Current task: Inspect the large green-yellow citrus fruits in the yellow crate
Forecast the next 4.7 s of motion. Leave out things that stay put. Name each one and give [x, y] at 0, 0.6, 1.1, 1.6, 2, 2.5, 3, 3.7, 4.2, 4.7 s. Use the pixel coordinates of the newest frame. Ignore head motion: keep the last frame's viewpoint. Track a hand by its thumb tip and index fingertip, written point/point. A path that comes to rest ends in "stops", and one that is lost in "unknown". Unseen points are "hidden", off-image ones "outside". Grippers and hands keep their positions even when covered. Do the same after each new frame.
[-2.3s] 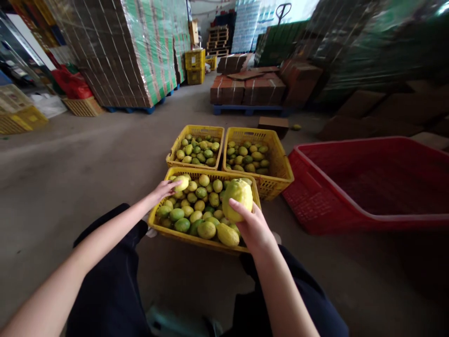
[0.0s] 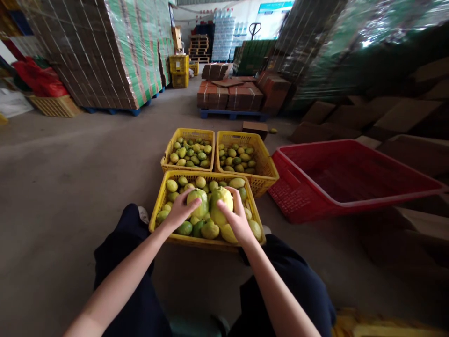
large yellow citrus fruit: [221, 204] [219, 211] [217, 199] [213, 203] [217, 203] [215, 207] [216, 212] [218, 211] [217, 202] [212, 206]
green-yellow citrus fruit: [197, 202] [198, 204] [195, 200] [189, 195] [185, 192] [190, 197] [186, 203] [191, 211] [190, 200] [188, 197]
left hand: [203, 198]/[198, 192] [196, 189]/[202, 201] [189, 184]/[197, 193] unknown
right hand: [214, 200]/[222, 191] [217, 193]/[215, 201] [207, 210]/[216, 189] [211, 199]/[212, 196] [222, 191]/[217, 194] [218, 195]/[213, 196] [219, 192]/[218, 200] [221, 194]/[216, 199] [221, 192]/[217, 193] [216, 193]/[211, 196]

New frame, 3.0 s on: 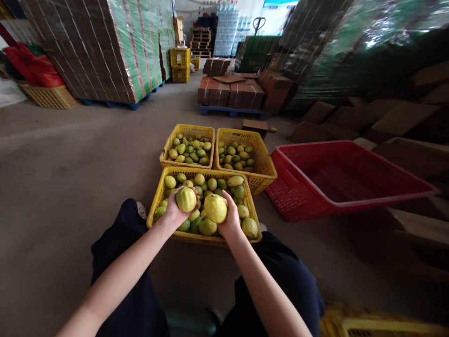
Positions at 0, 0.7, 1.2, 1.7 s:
large yellow citrus fruit: [215, 209] [218, 208] [216, 199] [211, 202]

